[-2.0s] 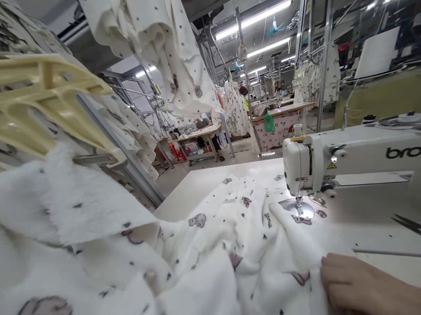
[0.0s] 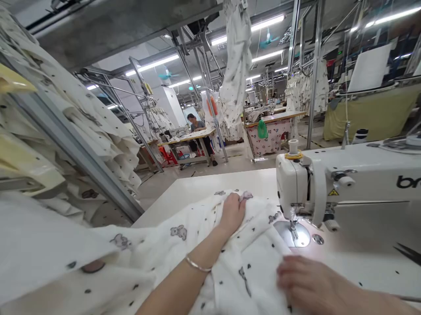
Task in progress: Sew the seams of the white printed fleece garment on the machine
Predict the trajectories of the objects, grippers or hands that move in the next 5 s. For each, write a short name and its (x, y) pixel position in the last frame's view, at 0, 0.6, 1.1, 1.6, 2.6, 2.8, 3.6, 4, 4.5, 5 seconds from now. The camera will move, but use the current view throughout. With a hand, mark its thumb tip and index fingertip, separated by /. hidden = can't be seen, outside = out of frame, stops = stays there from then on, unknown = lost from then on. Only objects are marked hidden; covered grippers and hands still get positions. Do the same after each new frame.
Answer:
white printed fleece garment: (191, 254) (195, 282) (222, 305) outside (220, 265) (221, 261) (220, 241) (224, 223) stops
left hand: (246, 202)/(243, 200) (261, 288)/(260, 283) (267, 277)/(261, 280) (294, 277)/(277, 270) (292, 268)/(289, 274) (290, 266)/(287, 275) (288, 244)/(285, 246) (283, 231)/(282, 232) (284, 226)/(285, 227) (281, 220)/(281, 222)
right hand: (297, 302)/(280, 310) outside unknown

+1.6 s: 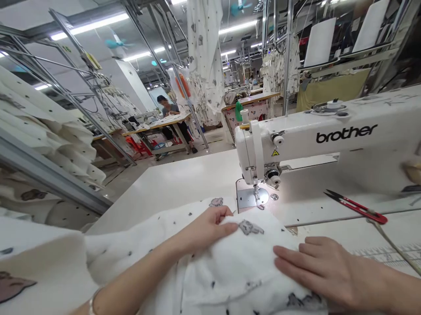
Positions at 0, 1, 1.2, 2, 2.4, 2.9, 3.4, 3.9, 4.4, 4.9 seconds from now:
white printed fleece garment: (191, 262) (186, 231) (187, 229) (187, 214) (193, 199) (194, 196) (194, 197) (190, 227) (189, 218) (198, 213)
left hand: (241, 224)/(232, 224) (250, 223)/(248, 227) (249, 222)/(246, 228) (249, 206)/(247, 208) (247, 198)/(246, 199) (247, 193)/(248, 195) (246, 190)/(246, 191) (246, 237)/(252, 213) (245, 217)/(244, 207) (253, 229)/(266, 224)
right hand: (312, 286)/(281, 268) (291, 233)/(274, 240) (291, 232)/(274, 240) (270, 222)/(265, 222) (265, 207)/(260, 215) (264, 208)/(258, 210) (272, 209)/(263, 207) (275, 209)/(280, 216) (268, 265)/(255, 264) (262, 257)/(255, 263)

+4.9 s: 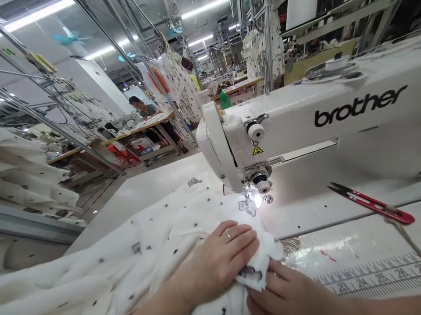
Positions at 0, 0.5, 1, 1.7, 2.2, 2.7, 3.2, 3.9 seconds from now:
white printed fleece garment: (164, 249) (167, 246) (164, 246) (161, 240) (162, 230) (168, 221) (165, 220) (163, 227)
left hand: (243, 256)/(260, 245) (247, 245)/(256, 242) (254, 242)/(262, 242) (246, 248)/(258, 239) (244, 227)/(249, 208) (237, 218)/(246, 216) (239, 220)/(249, 215) (249, 238)/(254, 223)
right hand: (258, 300)/(251, 301) (253, 300)/(250, 298) (255, 300)/(250, 300) (261, 244)/(257, 247) (256, 213)/(247, 211) (269, 221)/(259, 222) (267, 224)/(267, 234) (264, 222)/(260, 228)

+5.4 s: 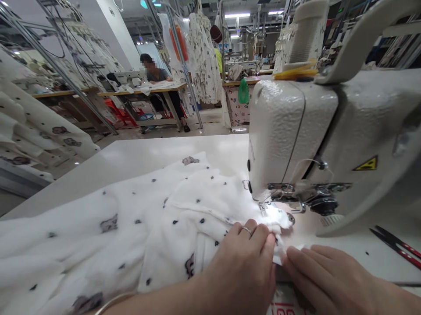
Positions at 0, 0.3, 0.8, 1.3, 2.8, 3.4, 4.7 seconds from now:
white printed fleece garment: (148, 227) (146, 230) (149, 230) (139, 240) (142, 229) stops
left hand: (272, 263)/(277, 239) (276, 266)/(276, 248) (273, 268)/(276, 255) (268, 259)/(274, 268) (252, 273)/(274, 251) (251, 244)/(266, 233) (244, 224)/(261, 223)
right hand: (326, 289)/(294, 285) (317, 280)/(285, 275) (311, 282)/(284, 276) (287, 250)/(287, 267) (291, 246)/(270, 252) (281, 227)/(269, 228) (273, 211)/(274, 217)

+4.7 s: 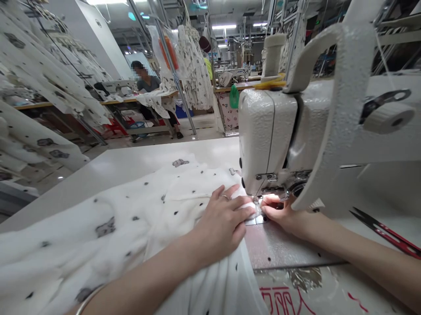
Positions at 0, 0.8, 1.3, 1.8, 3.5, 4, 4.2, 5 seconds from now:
white printed fleece garment: (141, 227) (140, 228) (140, 228) (141, 228) (101, 270) outside outside outside
left hand: (241, 220)/(257, 217) (240, 216)/(256, 212) (238, 211)/(254, 209) (238, 212)/(253, 210) (242, 216)/(252, 209) (193, 227)/(195, 212) (198, 230)/(199, 212) unknown
right hand: (267, 205)/(268, 211) (264, 202)/(267, 209) (262, 198)/(264, 206) (272, 202)/(278, 218) (281, 227)/(276, 229) outside outside outside

